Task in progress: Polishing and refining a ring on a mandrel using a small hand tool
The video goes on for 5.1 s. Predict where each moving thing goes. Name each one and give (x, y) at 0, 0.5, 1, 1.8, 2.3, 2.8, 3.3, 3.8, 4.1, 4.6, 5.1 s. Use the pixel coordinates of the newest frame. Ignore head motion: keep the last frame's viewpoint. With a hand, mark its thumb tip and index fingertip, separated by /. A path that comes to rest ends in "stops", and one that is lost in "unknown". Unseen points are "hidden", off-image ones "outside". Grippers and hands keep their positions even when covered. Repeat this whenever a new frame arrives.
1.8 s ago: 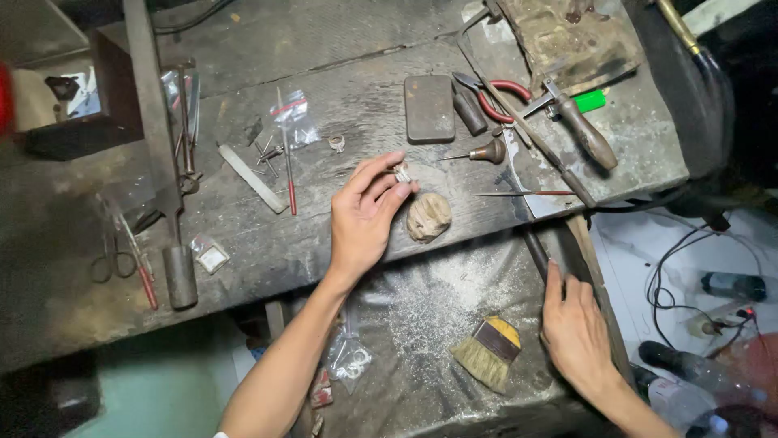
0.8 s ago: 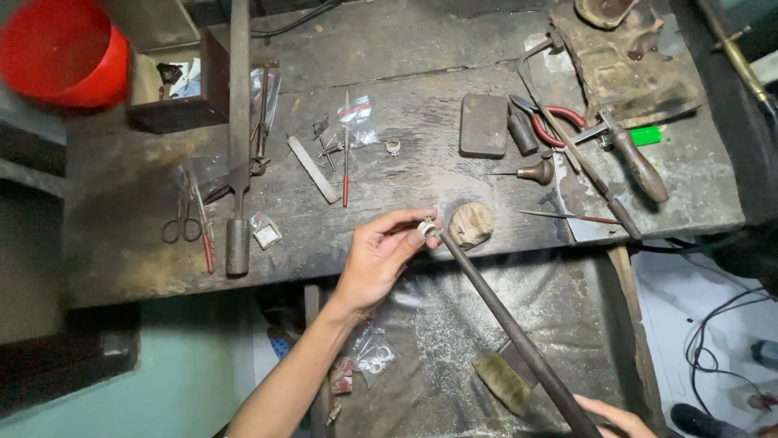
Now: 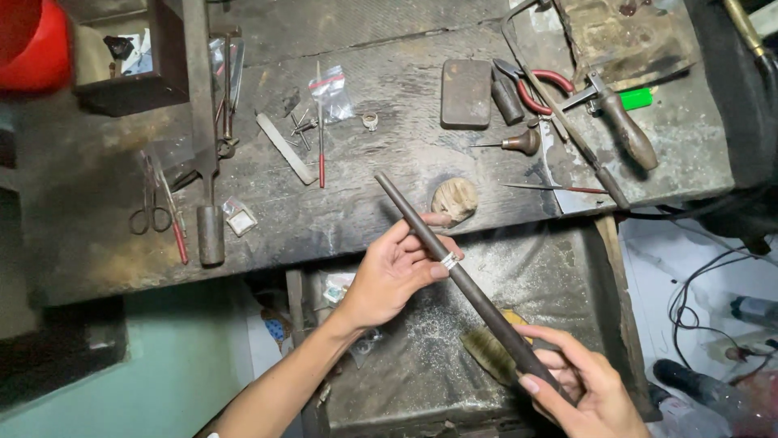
wide silver ring: (450, 260) (443, 263) (450, 266) (443, 257) (442, 263) (439, 262) (440, 257) (451, 265) (438, 296) (445, 324) (441, 269)
tapered steel ring mandrel: (479, 301) (466, 295) (468, 296) (460, 288) (459, 293) (455, 291) (460, 288) (485, 289) (478, 307) (486, 305) (480, 202)
left hand: (448, 272)/(446, 222) (445, 275)/(446, 240) (442, 262)/(459, 247) (441, 258)/(456, 237) (440, 264)/(453, 249) (436, 263)/(448, 246) (437, 259)/(451, 238) (410, 272)/(385, 289) (436, 313)/(432, 286) (444, 330)/(428, 353) (440, 280)/(453, 277)
right hand: (523, 382)/(516, 328) (500, 364)/(490, 318) (504, 355)/(481, 306) (494, 334)/(459, 298) (482, 340)/(462, 298) (475, 340)/(461, 293) (478, 347)/(462, 307) (521, 341)/(492, 308) (525, 343)/(495, 325) (542, 293)/(513, 282) (537, 140)/(515, 121)

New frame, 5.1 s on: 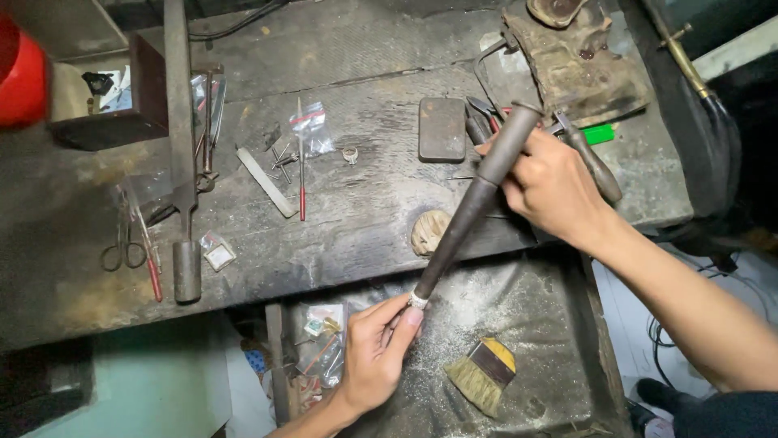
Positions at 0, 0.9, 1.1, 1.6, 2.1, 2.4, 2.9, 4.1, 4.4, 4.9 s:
wide silver ring: (418, 301) (425, 250) (427, 249) (427, 251) (429, 254) (429, 253) (424, 250) stops
tapered steel ring mandrel: (456, 234) (447, 182) (453, 184) (459, 185) (466, 187) (467, 188) (463, 185) (467, 182) stops
left hand: (418, 312)/(431, 308) (427, 259)/(439, 264) (428, 259)/(434, 265) (429, 262)/(422, 248) (431, 266)/(427, 258) (432, 265)/(424, 244) (428, 262)/(424, 249) (425, 253)/(421, 249) stops
right hand: (508, 173)/(487, 155) (498, 178)/(486, 167) (501, 230)/(487, 214) (453, 266)/(438, 253) (452, 269)/(437, 259) (451, 268)/(437, 261) (446, 262)/(432, 256) stops

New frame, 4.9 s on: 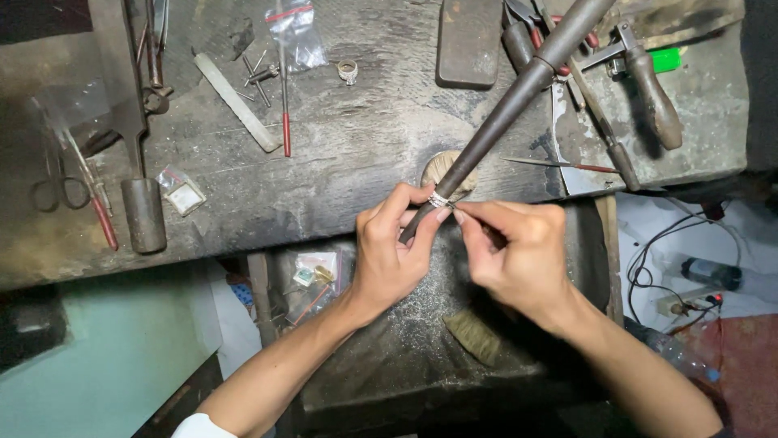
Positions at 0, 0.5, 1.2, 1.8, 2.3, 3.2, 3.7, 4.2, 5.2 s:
small pointed tool with bulb-shaped wooden handle: (490, 232) (490, 230) (491, 225) (483, 237) (479, 234) (518, 244) (511, 240) (496, 240) (495, 234)
right hand: (461, 214)/(453, 217) (463, 215)/(454, 219) (465, 211)/(456, 215) (459, 223)/(453, 222) (458, 224)/(459, 226) (494, 231)/(487, 219) (478, 241)/(480, 210) (467, 224)/(453, 215) (462, 213)/(450, 213)

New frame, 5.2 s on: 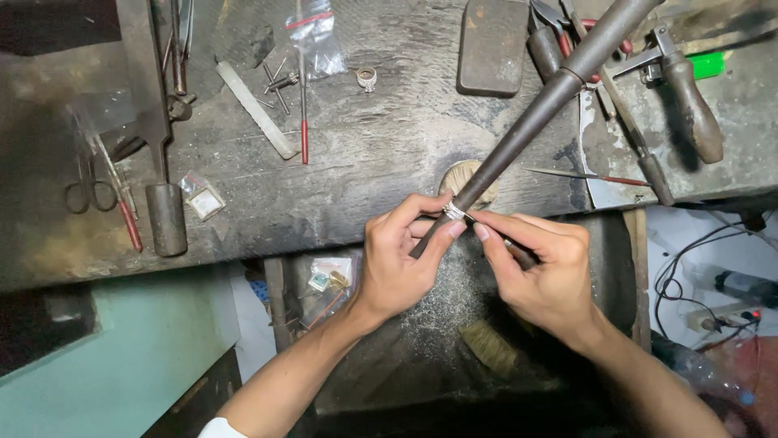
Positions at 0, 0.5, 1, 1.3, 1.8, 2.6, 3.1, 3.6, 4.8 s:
small pointed tool with bulb-shaped wooden handle: (515, 249) (511, 249) (506, 254) (504, 260) (504, 261) (516, 257) (510, 261) stops

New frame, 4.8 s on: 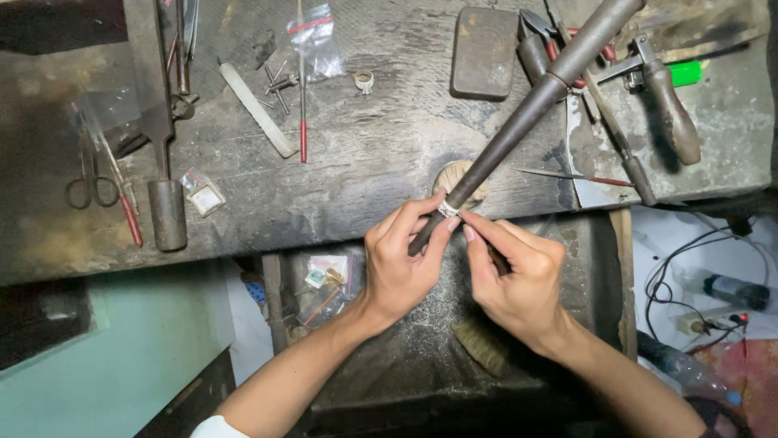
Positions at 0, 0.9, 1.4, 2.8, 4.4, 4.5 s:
right hand: (472, 227)/(457, 220) (472, 226)/(460, 226) (473, 227)/(461, 231) (472, 231)/(465, 233) unknown

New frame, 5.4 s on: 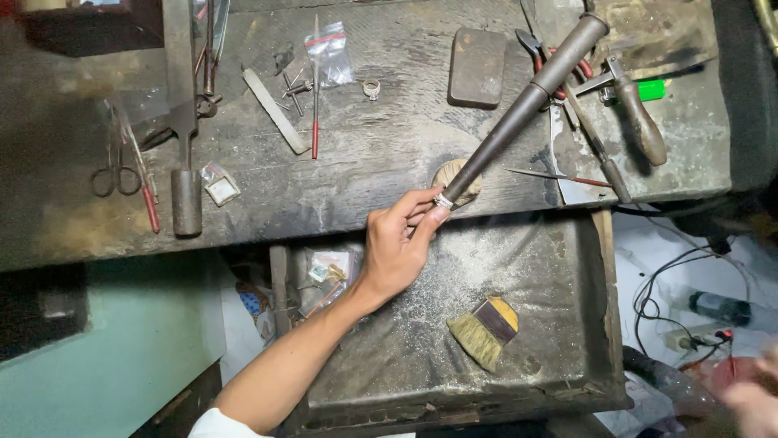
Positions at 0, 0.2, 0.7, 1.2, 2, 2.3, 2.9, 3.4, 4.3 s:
small pointed tool with bulb-shaped wooden handle: hidden (550, 250) (493, 239) (494, 237) (492, 239) (488, 235) (489, 235) (490, 236) (483, 244)

